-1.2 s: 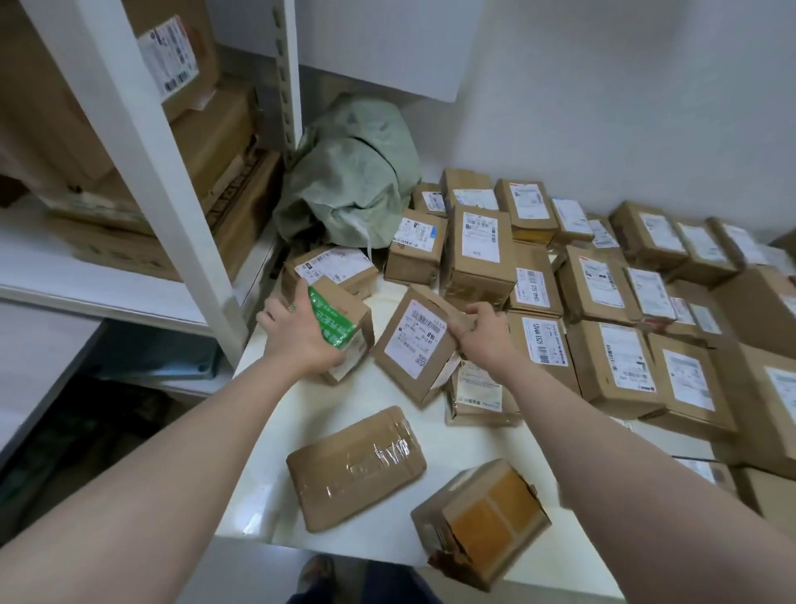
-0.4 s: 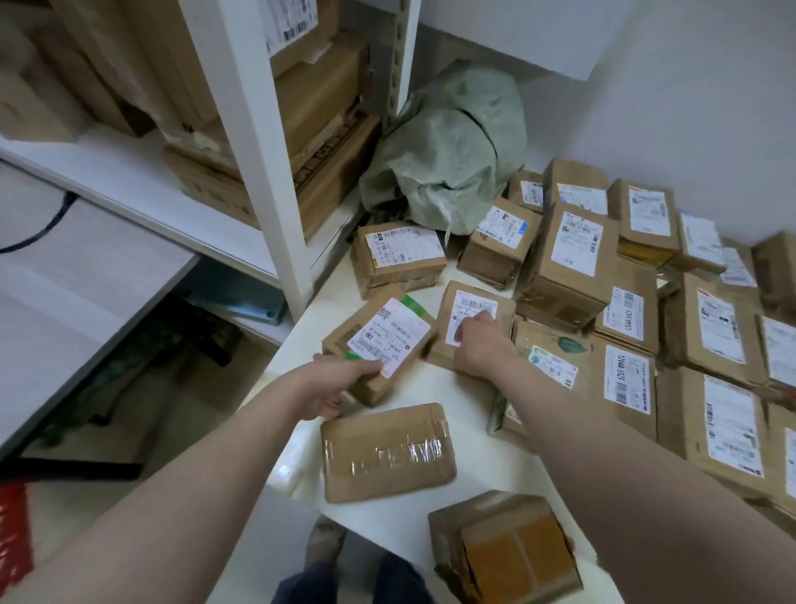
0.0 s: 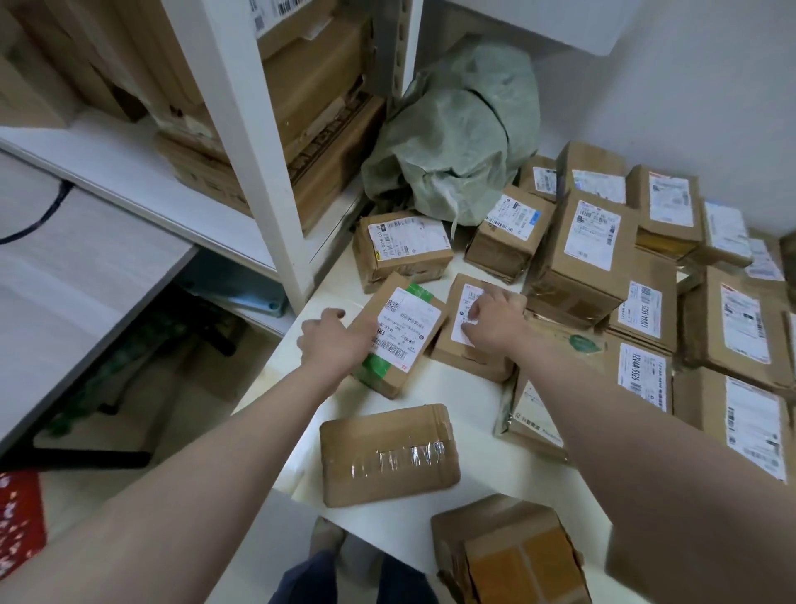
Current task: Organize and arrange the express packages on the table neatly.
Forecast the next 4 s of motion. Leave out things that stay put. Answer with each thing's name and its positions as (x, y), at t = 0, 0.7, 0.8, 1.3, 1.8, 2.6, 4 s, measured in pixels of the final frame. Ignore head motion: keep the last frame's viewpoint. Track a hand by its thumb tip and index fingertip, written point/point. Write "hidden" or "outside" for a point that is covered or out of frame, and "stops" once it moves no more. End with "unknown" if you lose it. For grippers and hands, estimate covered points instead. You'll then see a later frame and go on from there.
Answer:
cardboard box with green tape: (397, 333) (391, 334) (391, 334) (398, 310) (385, 324) stops
flat brown parcel with glossy clear tape: (389, 455) (389, 455) (389, 455) (389, 455) (395, 450) (428, 430) (472, 462)
cardboard box with orange tape: (511, 557) (511, 557) (511, 557) (511, 557) (497, 520) (530, 489) (523, 477)
left hand: (374, 316)/(344, 312) (382, 244)/(368, 235) (394, 245)/(371, 226) (427, 350)/(402, 283) (402, 523)/(412, 416) (407, 427)/(391, 422) (501, 468)/(496, 414)
right hand: (466, 322)/(472, 314) (444, 263)/(455, 253) (454, 266)/(459, 254) (490, 343)/(485, 326) outside/(500, 483) (589, 537)/(582, 541) (622, 563)/(614, 511)

